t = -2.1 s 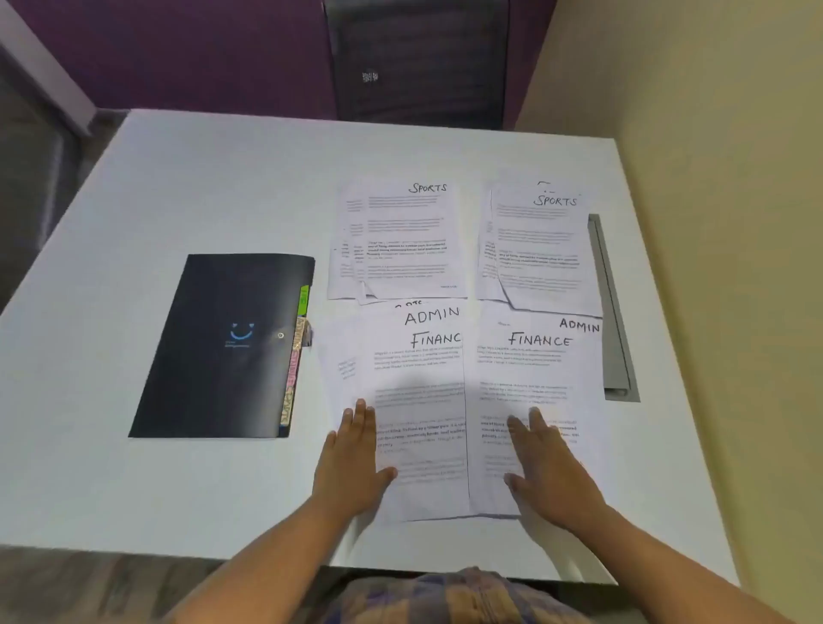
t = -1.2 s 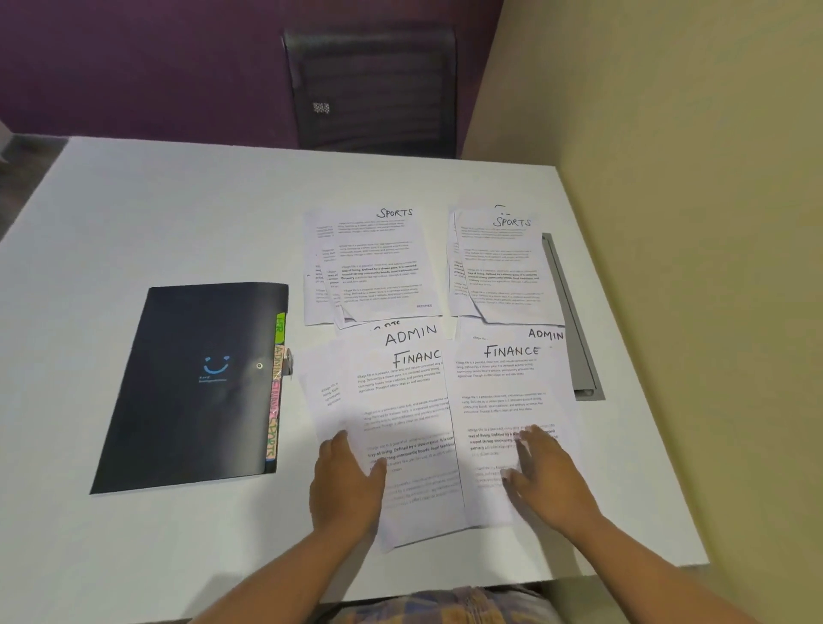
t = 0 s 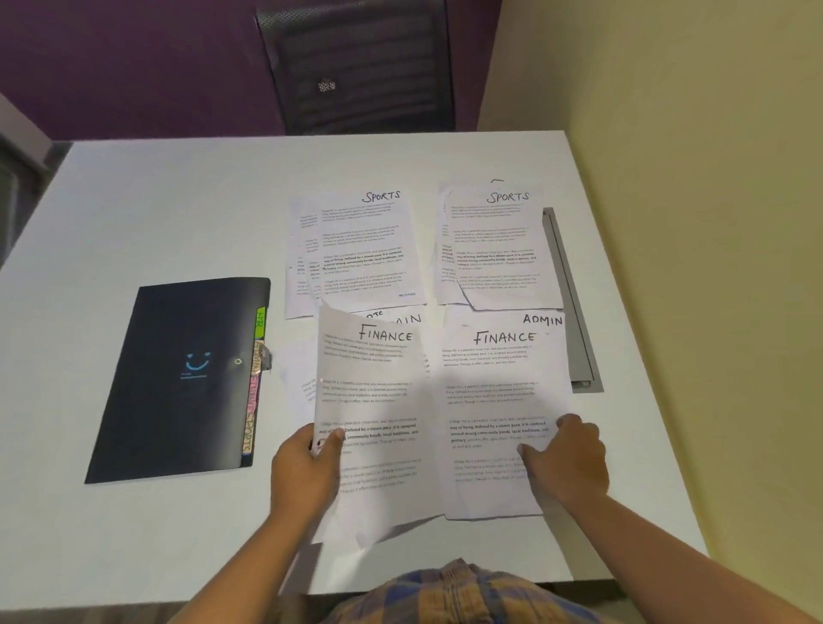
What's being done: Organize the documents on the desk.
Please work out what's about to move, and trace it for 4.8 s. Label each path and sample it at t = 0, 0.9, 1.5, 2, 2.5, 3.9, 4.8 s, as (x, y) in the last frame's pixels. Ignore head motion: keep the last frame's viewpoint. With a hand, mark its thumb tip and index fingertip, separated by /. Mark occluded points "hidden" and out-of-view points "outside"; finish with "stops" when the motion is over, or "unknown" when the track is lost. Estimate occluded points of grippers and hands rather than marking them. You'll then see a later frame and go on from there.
sheet headed FINANCE: (375, 422) (383, 382) (438, 388) (444, 357) hidden hidden hidden
sheet headed FINANCE: (502, 414) (552, 387) (456, 389) (459, 390) (463, 405) (516, 397) (501, 386)
left hand: (339, 428)/(342, 431) (340, 391)/(345, 383) (359, 371)/(398, 385) (376, 407)/(393, 392) (403, 406)/(407, 413) (334, 427)/(334, 427) (292, 397)/(300, 427)
right hand: (518, 446)/(559, 427) (617, 411)/(623, 407) (510, 398)/(501, 382) (512, 415)/(504, 391) (500, 401)/(503, 383) (557, 427)/(552, 420) (541, 420)/(536, 412)

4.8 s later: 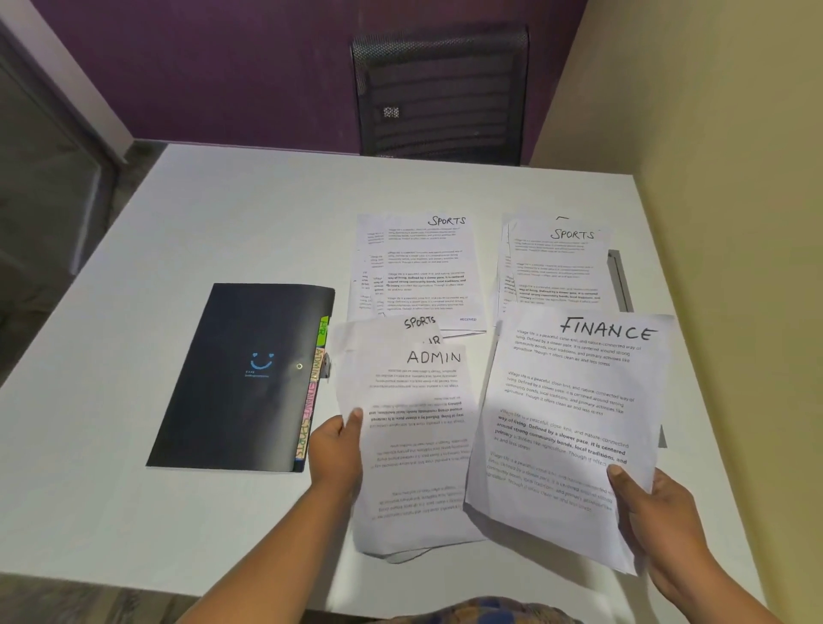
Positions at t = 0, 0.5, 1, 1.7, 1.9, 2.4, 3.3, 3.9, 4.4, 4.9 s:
sheet headed FINANCE: (571, 430) (541, 402) (480, 389) (470, 393) (482, 393) (463, 395) (476, 385) (499, 377) (492, 425) (513, 342)
paper pile topped by ADMIN sheet: hidden hidden (571, 447) (570, 456) (572, 477) (542, 462) (584, 489) (573, 479) stops
left hand: (354, 410)/(359, 441) (468, 411)/(476, 429) (421, 425)/(430, 421) (414, 426)/(421, 421) (424, 429)/(432, 423) (411, 435)/(418, 425) (424, 418)/(430, 411) (446, 425)/(460, 426) (444, 408)/(454, 390) (447, 347)/(457, 349)
right hand: (613, 471)/(605, 461) (584, 448)/(575, 430) (608, 461)/(612, 471) (614, 501)/(622, 500) (634, 535)/(627, 519) (577, 448)/(599, 465) (638, 499)/(649, 496) (553, 422)/(548, 408) (526, 411)/(539, 419) (553, 339)/(549, 330)

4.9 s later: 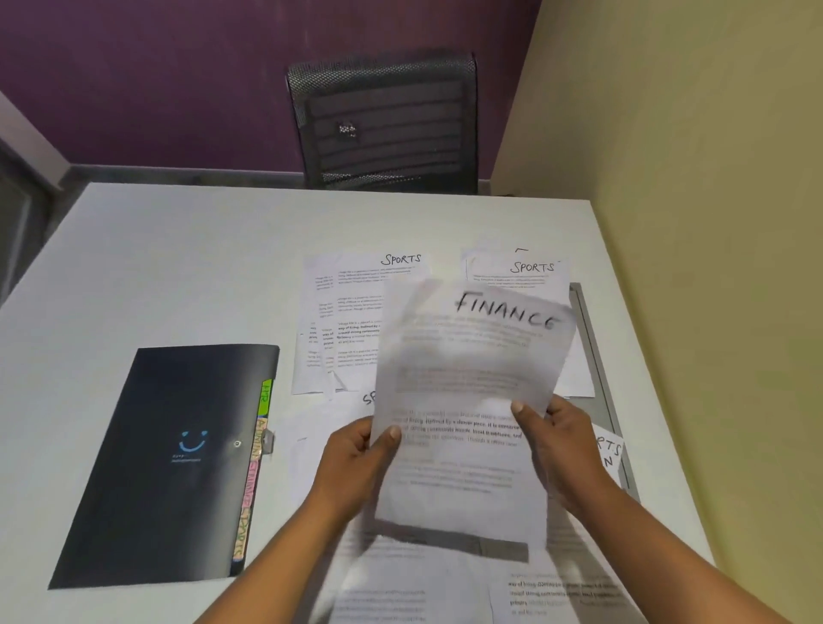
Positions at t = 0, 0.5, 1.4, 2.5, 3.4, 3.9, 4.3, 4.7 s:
sheet headed FINANCE: (469, 414) (432, 349) (416, 342) (428, 345) (431, 334) stops
sheet headed FINANCE with punched holes: hidden hidden (536, 308) (534, 311) (523, 313) (528, 314) (527, 315) (556, 291)
paper pile topped by SPORTS sheet: (527, 322) (524, 323) (519, 335) (521, 340) (515, 333) stops
left hand: (396, 428)/(408, 428) (378, 385)/(389, 378) (369, 378)/(378, 375) (379, 379)/(385, 370) (386, 370)/(395, 361) stops
right hand: (513, 407)/(508, 396) (541, 360)/(582, 365) (550, 378)/(560, 363) (562, 339)/(554, 338) (553, 350)/(560, 349) (543, 346)/(556, 355) (554, 346)/(564, 349) (608, 324)/(603, 325)

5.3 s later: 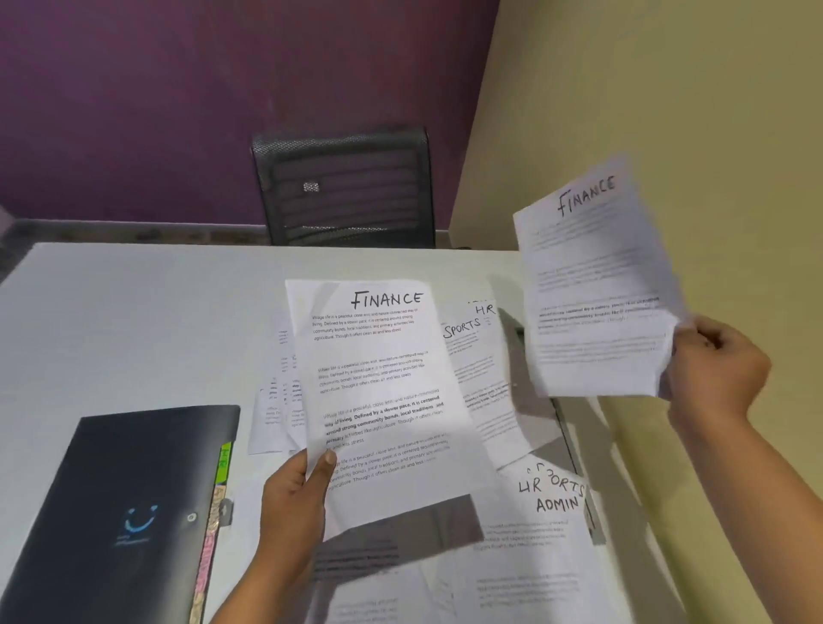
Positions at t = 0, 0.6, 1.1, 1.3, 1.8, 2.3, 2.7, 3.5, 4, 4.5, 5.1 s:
sheet headed FINANCE: (383, 396) (446, 513) (453, 520) (448, 504) hidden hidden hidden hidden hidden hidden hidden
sheet headed FINANCE with punched holes: (599, 286) (461, 537) (458, 548) (461, 524) (451, 534) (427, 453) (426, 412) (442, 405) stops
paper pile topped by SPORTS sheet: (315, 380) (315, 380) (315, 380) (315, 380) (315, 380) (315, 380) (330, 371) (346, 365) stops
left hand: (331, 451)/(344, 439) (380, 572)/(402, 559) (376, 600)/(393, 577) (379, 576)/(369, 602) (397, 549)/(385, 530) (377, 437)/(382, 439) (291, 395)/(264, 399) (293, 379)/(300, 373) (305, 377)/(258, 345) (319, 376)/(305, 385) (326, 380)/(309, 375)
right hand: (684, 332)/(674, 316) (529, 587)/(519, 558) (490, 573)/(493, 536) (486, 558)/(498, 529) (472, 552)/(480, 508) (478, 469)/(469, 463) (464, 424)/(461, 421) (474, 416)/(474, 417) stops

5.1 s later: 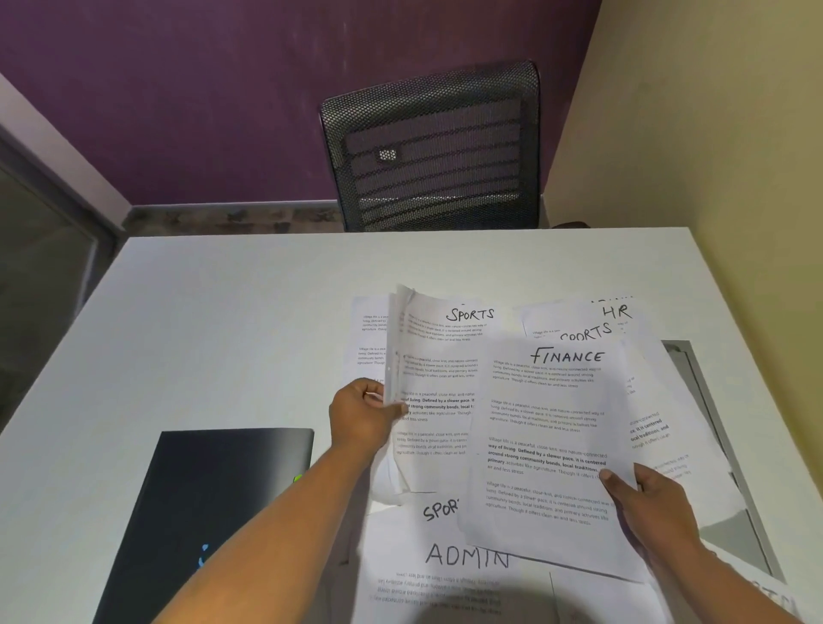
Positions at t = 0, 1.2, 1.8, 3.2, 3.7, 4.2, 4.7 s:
sheet headed FINANCE with punched holes: (550, 450) (552, 447) (552, 447) outside outside hidden hidden
sheet with bold FINANCE heading: (401, 383) (401, 389) (377, 372) outside outside outside outside
paper pile topped by SPORTS sheet: (437, 390) (449, 392) (447, 390) (426, 418) stops
left hand: (409, 408)/(389, 402) (383, 399)/(365, 398) (324, 369)/(339, 359) outside outside outside outside
right hand: (599, 473)/(598, 469) (607, 470)/(603, 466) (604, 470)/(601, 466) outside outside outside outside

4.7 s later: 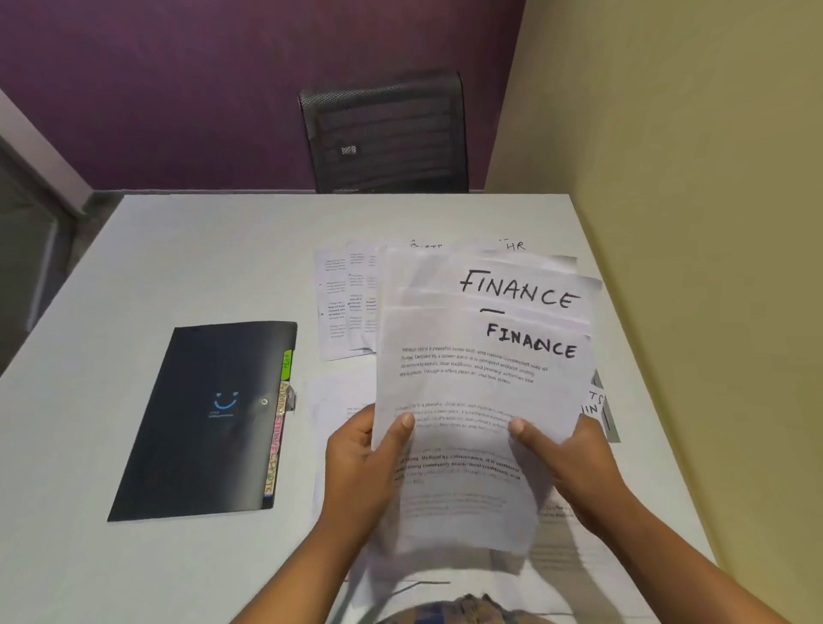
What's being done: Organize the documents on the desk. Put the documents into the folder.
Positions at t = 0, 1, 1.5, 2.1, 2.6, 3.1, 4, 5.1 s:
sheet with bold FINANCE heading: (473, 425) (477, 419) (430, 415) (409, 440) (392, 456) (384, 433) (422, 435) (446, 452)
black smiley expanding folder: (211, 417) (211, 417) (211, 417) (211, 417) (205, 391) (198, 392) (193, 396) (202, 421)
left hand: (409, 414)/(420, 403) (428, 420)/(422, 406) (386, 425)/(383, 407) (277, 482)/(246, 457) (206, 476)/(227, 429) (202, 455)/(204, 424) (218, 465)/(169, 451) (203, 486)/(209, 465)
right hand: (510, 423)/(517, 407) (497, 438)/(506, 418) (481, 445)/(475, 435) (445, 459)/(443, 458) (424, 474)/(426, 469) (418, 446)/(417, 447) (460, 442)/(452, 448) (486, 462)/(483, 457)

